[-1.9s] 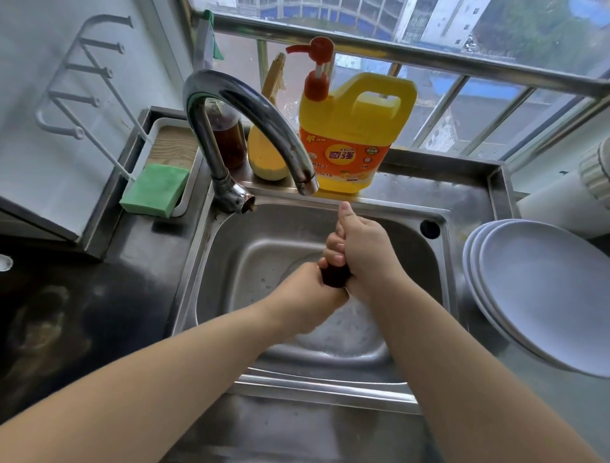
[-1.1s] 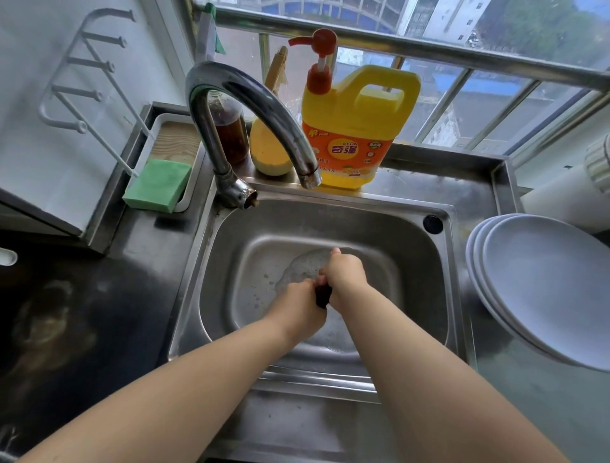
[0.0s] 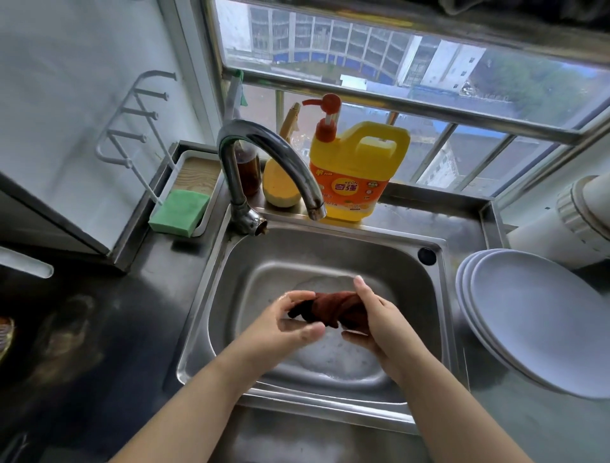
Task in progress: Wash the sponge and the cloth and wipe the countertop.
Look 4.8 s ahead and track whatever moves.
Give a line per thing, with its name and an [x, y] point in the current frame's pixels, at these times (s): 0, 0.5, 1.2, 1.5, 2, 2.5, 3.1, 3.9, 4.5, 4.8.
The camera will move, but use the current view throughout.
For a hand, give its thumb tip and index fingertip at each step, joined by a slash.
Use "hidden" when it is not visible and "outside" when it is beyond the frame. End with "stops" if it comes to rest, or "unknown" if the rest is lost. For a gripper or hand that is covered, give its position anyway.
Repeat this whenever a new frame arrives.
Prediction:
dark red cloth with black trim: [332, 309] [323, 317] [266, 302] [234, 307] [173, 310] [158, 310] [159, 279] [131, 316] [182, 425] [338, 455]
left hand: [328, 322]/[319, 299] [299, 277]/[310, 293] [229, 290]/[239, 290] [166, 280]/[190, 282] [110, 286]/[136, 286] [84, 302]/[119, 303] [56, 345]/[65, 332] [4, 375]/[16, 363] [55, 429]/[70, 423] [125, 452]/[139, 453]
right hand: [350, 278]/[336, 301] [337, 291]/[326, 294] [307, 303]/[303, 291] [290, 305]/[287, 290] [225, 302]/[230, 298] [180, 301]/[152, 285] [127, 303]/[139, 267] [94, 341]/[108, 294] outside/[159, 416] outside/[321, 419]

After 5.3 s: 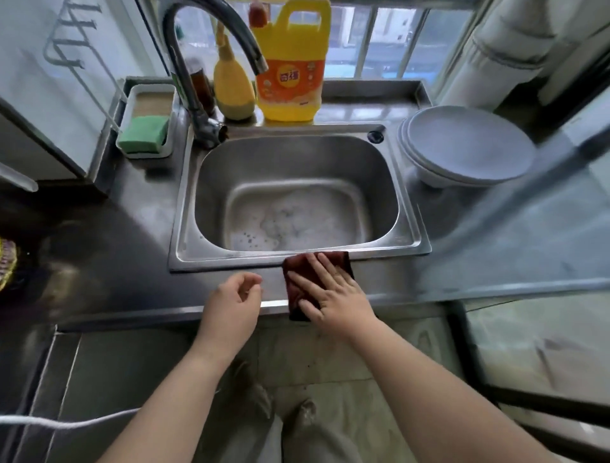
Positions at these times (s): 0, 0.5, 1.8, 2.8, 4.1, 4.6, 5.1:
dark red cloth with black trim: [315, 279] [416, 278] [580, 213] [525, 196] [564, 246] [529, 263] [443, 231]
left hand: [258, 285]/[264, 279] [342, 260]/[352, 258] [510, 226]/[531, 222] [543, 194]/[543, 192] [530, 219]/[542, 215] [479, 225]/[492, 222] [410, 204]/[423, 202]
right hand: [303, 300]/[291, 265] [389, 281]/[402, 249] [560, 202]/[574, 187] [525, 200]/[516, 175] [566, 249]/[556, 221] [514, 251]/[529, 229] [445, 230]/[435, 202]

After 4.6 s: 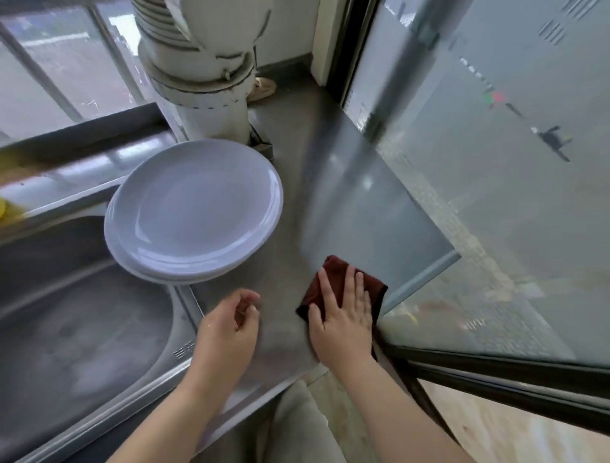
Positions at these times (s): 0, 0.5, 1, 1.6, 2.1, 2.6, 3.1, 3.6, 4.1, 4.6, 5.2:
dark red cloth with black trim: [343, 291] [240, 301] [251, 307] [251, 307] [251, 307] [251, 307] [251, 307] [243, 287] [200, 211] [181, 252] [138, 163]
stack of white plates: [194, 210] [194, 210] [202, 210] [323, 197] [345, 182] [335, 183] stops
small white bowl: hidden hidden hidden [186, 209] [201, 219] [277, 163] [344, 165] stops
left hand: [252, 307]/[263, 301] [155, 320]/[166, 316] [139, 242]/[144, 257] [210, 209]/[210, 219] [182, 237]/[176, 239] [249, 179]/[259, 170] [314, 157]/[295, 163] [156, 265]/[161, 255] [112, 278]/[119, 269] [94, 286]/[98, 276] [68, 303]/[71, 292]
right hand: [313, 302]/[325, 264] [225, 319]/[204, 285] [262, 214]/[258, 218] [370, 219]/[368, 209] [374, 207]/[376, 198] [392, 190]/[395, 194] [351, 239]/[350, 239] [219, 314]/[233, 286] [180, 221]/[198, 186] [172, 267]/[157, 234] [155, 184]/[135, 162]

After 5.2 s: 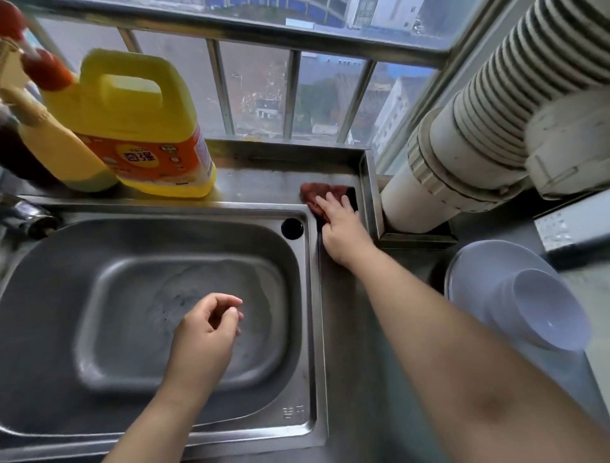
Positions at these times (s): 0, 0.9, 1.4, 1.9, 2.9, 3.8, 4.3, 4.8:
dark red cloth with black trim: [325, 200] [241, 175] [248, 192] [236, 194] [184, 178] [185, 204] [290, 212] [267, 224]
yellow dish soap jug with red pump: [139, 129] [139, 129] [139, 129] [139, 129] [76, 49] [122, 106] [134, 128] [127, 131]
left hand: [229, 311]/[241, 308] [153, 314]/[157, 309] [141, 281]/[145, 275] [89, 49]/outside outside [91, 32]/outside [110, 59]/[106, 22] [103, 48]/[81, 14]
right hand: [329, 224]/[319, 195] [229, 198]/[227, 164] [247, 215]/[237, 191] [255, 207]/[229, 187] [163, 197]/[161, 171] [186, 229]/[166, 212] [292, 228]/[273, 221] [287, 242]/[258, 227]

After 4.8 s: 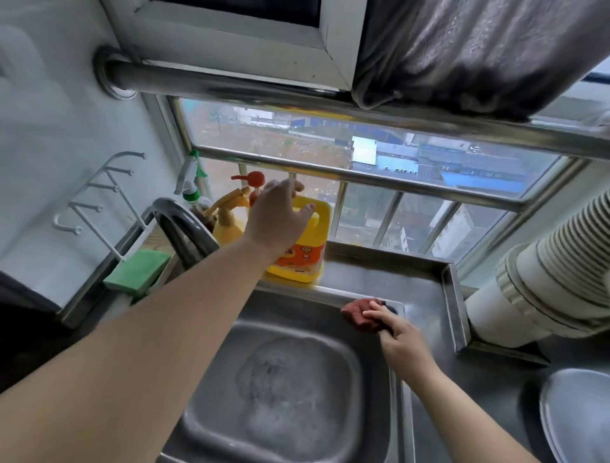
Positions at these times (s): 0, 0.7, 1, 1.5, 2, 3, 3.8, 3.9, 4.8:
dark red cloth with black trim: [367, 314] [387, 434] outside [135, 421] [188, 311] [336, 296] [342, 344] [334, 395] [128, 373]
left hand: [314, 201]/[302, 182] [223, 381]/[228, 377] [178, 364]/[182, 361] [78, 361]/[84, 355] [115, 366]/[123, 360] [208, 372]/[216, 368] [202, 382]/[210, 377] [200, 377]/[206, 373] [79, 384]/[87, 378]
right hand: [384, 333]/[361, 315] outside/[360, 437] outside/[328, 457] outside/[103, 451] [187, 325]/[195, 309] [330, 318]/[333, 290] [350, 347]/[336, 332] [341, 389]/[322, 380] [128, 375]/[130, 363]

